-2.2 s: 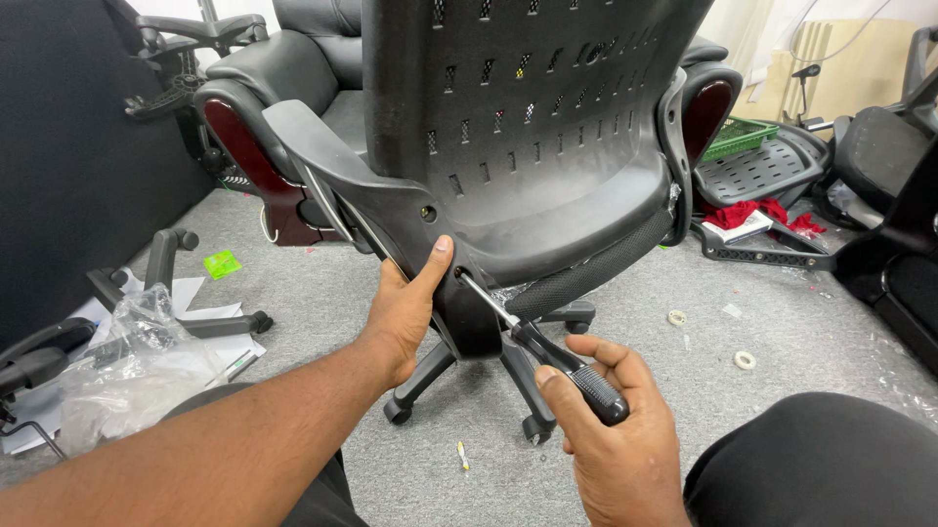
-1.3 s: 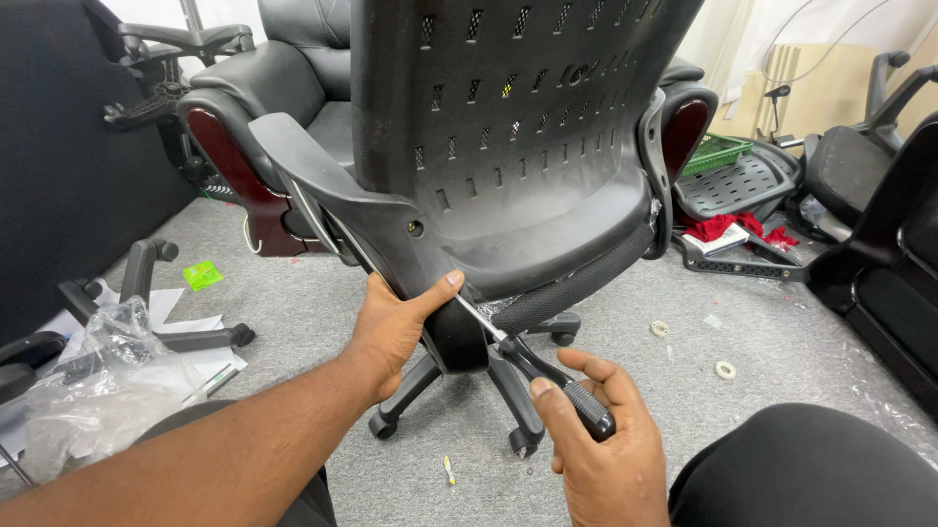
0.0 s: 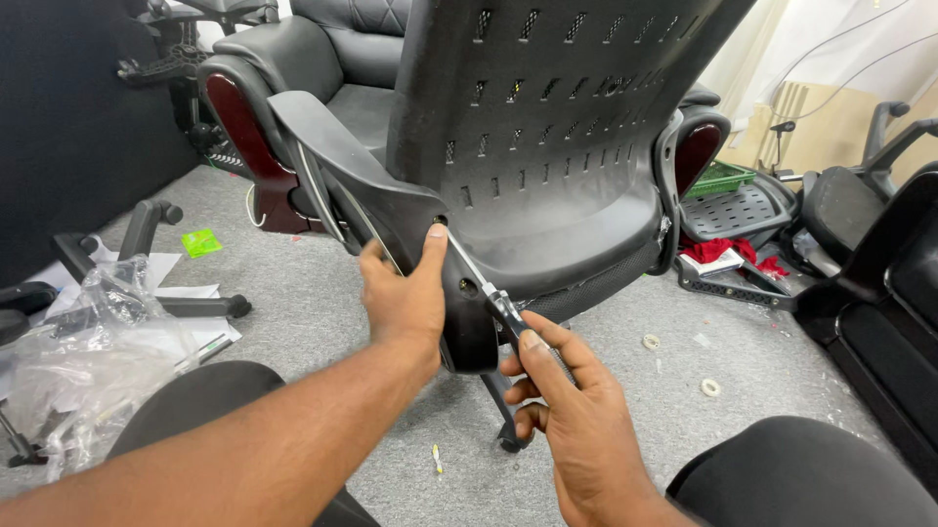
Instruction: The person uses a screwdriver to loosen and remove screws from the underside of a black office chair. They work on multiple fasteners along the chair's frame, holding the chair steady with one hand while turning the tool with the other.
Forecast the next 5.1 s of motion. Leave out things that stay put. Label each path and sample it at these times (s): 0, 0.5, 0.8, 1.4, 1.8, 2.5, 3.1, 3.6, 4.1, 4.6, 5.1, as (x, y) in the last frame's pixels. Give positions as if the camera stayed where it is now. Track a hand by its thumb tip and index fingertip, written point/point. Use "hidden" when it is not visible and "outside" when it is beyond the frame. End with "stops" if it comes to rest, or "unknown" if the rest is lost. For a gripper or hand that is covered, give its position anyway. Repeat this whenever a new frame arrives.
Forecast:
black-handled screwdriver: (510, 316) (503, 311) (506, 289) (517, 297) (515, 284) (525, 286) (510, 288) (510, 290) (507, 312) (505, 309) (515, 307)
left hand: (438, 234)/(390, 242) (427, 215)/(404, 224) (430, 213)/(407, 223) (448, 212)/(406, 223) (452, 212)/(416, 227) (451, 211)/(414, 228) (449, 212)/(411, 229) (449, 211)/(415, 228) (452, 213)/(411, 232) stops
right hand: (529, 334)/(516, 324) (546, 303)/(497, 321) (533, 292)/(517, 293) (564, 286)/(521, 315) (582, 277)/(540, 283) (589, 279)/(541, 313) (511, 327)/(521, 298) (513, 310)/(528, 290) (519, 285)/(484, 323) (541, 298)/(501, 314) (580, 294)/(534, 306)

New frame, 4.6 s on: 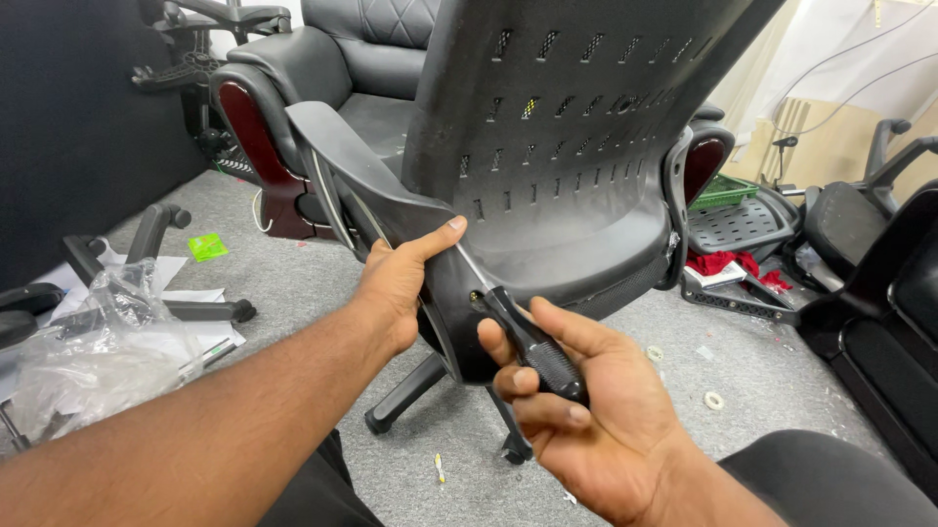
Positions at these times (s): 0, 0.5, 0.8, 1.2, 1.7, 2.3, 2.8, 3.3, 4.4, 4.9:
black-handled screwdriver: (511, 316) (520, 314) (511, 301) (535, 298) (528, 308) (520, 305) (526, 300) (525, 307) (520, 293) (519, 299)
right hand: (547, 307)/(507, 322) (584, 303)/(538, 314) (539, 313)/(515, 302) (642, 293)/(552, 306) (566, 306)/(536, 322) (552, 292)/(529, 306) (562, 290)/(529, 295) (555, 292)/(524, 305) (562, 288)/(526, 287) (561, 294)/(527, 315)

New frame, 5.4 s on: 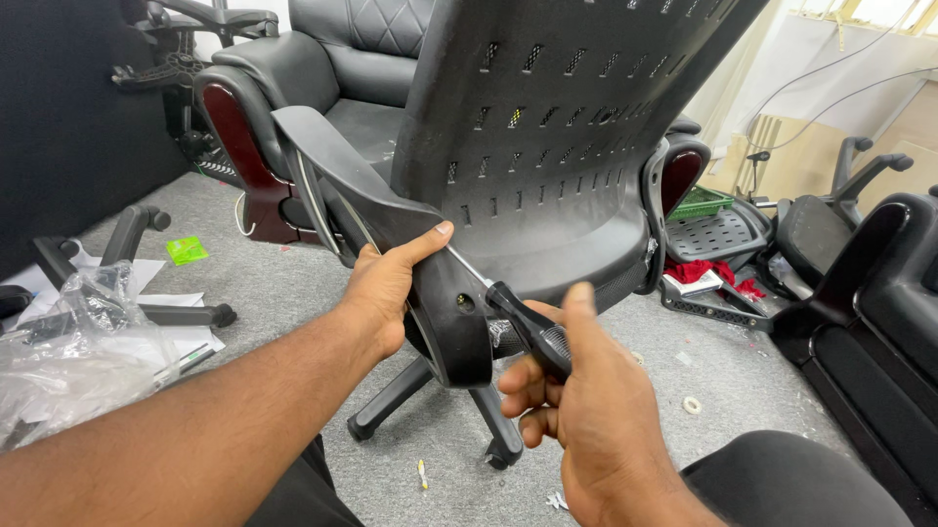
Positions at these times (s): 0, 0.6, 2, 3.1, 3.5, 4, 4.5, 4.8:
black-handled screwdriver: (507, 303) (505, 307) (511, 305) (516, 300) (523, 303) (541, 355) (529, 388) (513, 395)
left hand: (446, 228)/(404, 245) (444, 230)/(408, 245) (444, 230)/(406, 244) (443, 229)/(406, 245) (446, 229)/(406, 245) (453, 290)/(417, 274) (461, 302)/(426, 278) (461, 302)/(427, 280)
right hand: (572, 288)/(521, 322) (563, 297)/(530, 327) (505, 328)/(538, 300) (547, 305)/(546, 304) (529, 312)/(559, 286) (583, 361)/(562, 370) (554, 409)/(548, 404) (539, 409)/(522, 414)

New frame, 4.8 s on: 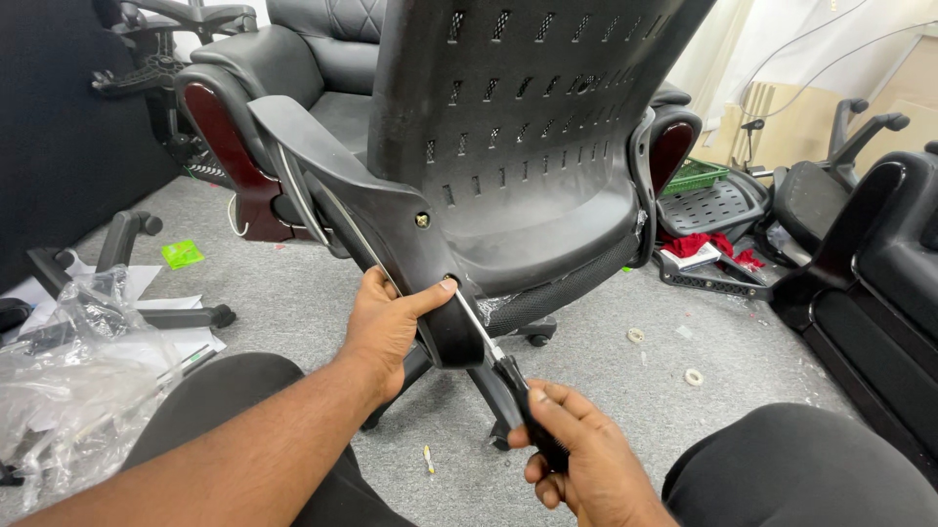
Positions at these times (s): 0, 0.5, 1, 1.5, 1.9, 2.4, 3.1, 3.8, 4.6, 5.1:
black-handled screwdriver: (510, 375) (536, 338) (536, 346) (536, 345) (542, 340) (542, 341) (551, 339) (544, 342) (545, 340) (548, 335)
right hand: (537, 386)/(521, 393) (610, 324)/(543, 327) (589, 342)/(552, 349) (564, 360)/(569, 339) (565, 361)/(574, 342) (580, 357)/(589, 343) (591, 352)/(583, 350) (590, 351)/(591, 339) (583, 352)/(589, 339) (590, 357)/(583, 352)

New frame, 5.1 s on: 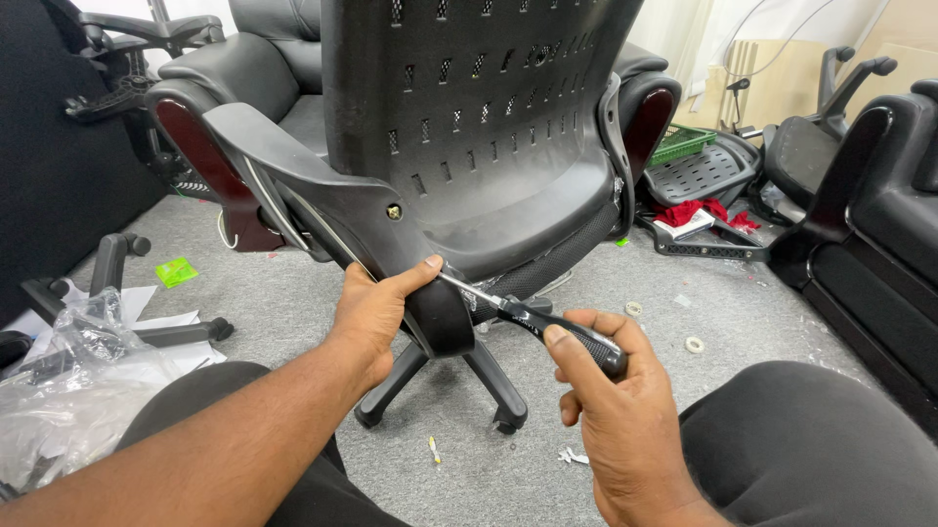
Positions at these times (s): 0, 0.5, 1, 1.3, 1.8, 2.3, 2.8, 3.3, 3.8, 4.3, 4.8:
black-handled screwdriver: (528, 318) (520, 325) (518, 334) (517, 328) (513, 335) (506, 336) (511, 343) (512, 346) (508, 341) (489, 351) (472, 360)
left hand: (437, 266)/(397, 265) (437, 268)/(397, 266) (436, 269)/(395, 266) (432, 274)/(396, 267) (424, 278)/(392, 258) (347, 235)/(380, 258) (360, 271)/(375, 256) (393, 230)/(372, 226) (429, 224)/(322, 232) (405, 234)/(295, 218) (345, 212)/(357, 236)
right hand: (569, 335)/(566, 331) (566, 334)/(551, 350) (570, 325)/(537, 351) (546, 337)/(547, 340) (546, 335)/(545, 376) (546, 332)/(542, 384) (549, 334)/(540, 380) (552, 343)/(544, 386) (547, 343)/(537, 383) (523, 351)/(507, 381) (503, 377)/(492, 416)

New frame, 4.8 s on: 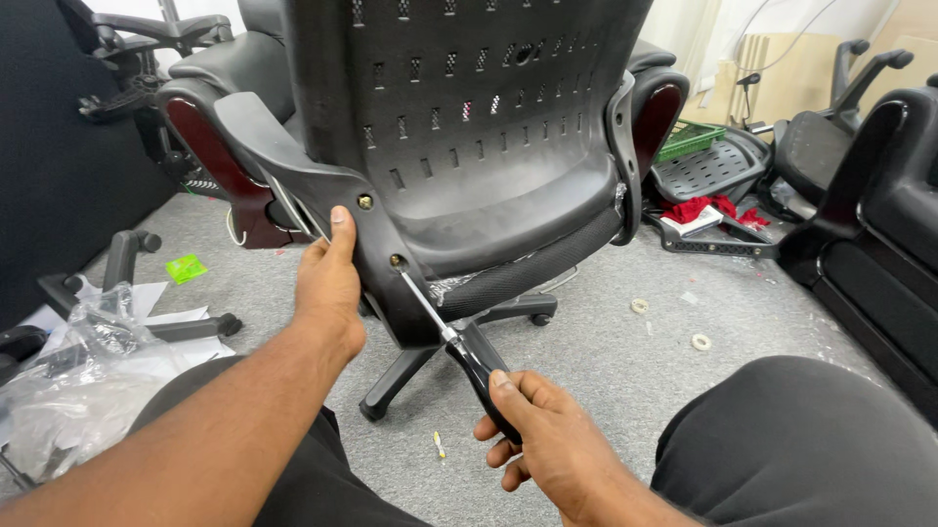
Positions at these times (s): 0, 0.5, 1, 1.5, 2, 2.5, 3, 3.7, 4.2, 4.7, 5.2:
black-handled screwdriver: (466, 356) (499, 327) (609, 312) (593, 316) (567, 320) (565, 316) (561, 318) (593, 316) (615, 307) (621, 319) (603, 353)
black office chair with slotted back: (459, 158) (427, 168) (425, 166) (407, 163) (387, 159) (404, 169) stops
left hand: (340, 210)/(355, 233) (249, 218)/(266, 240) (486, 275)/(480, 282) (488, 212)/(517, 267) (483, 216)/(492, 253) (485, 227)/(501, 263) (489, 226)/(493, 256) (479, 226)/(501, 255) (480, 236)/(515, 263) (499, 261)/(520, 284) (548, 282)/(554, 295)
right hand: (496, 372)/(485, 411) (530, 354)/(505, 381) (626, 323)/(603, 353) (609, 327)/(588, 362) (583, 330)/(557, 363) (599, 326)/(543, 346) (589, 325)/(540, 345) (630, 309)/(590, 322) (645, 301)/(622, 319) (667, 315)/(634, 313) (612, 347)/(568, 349)

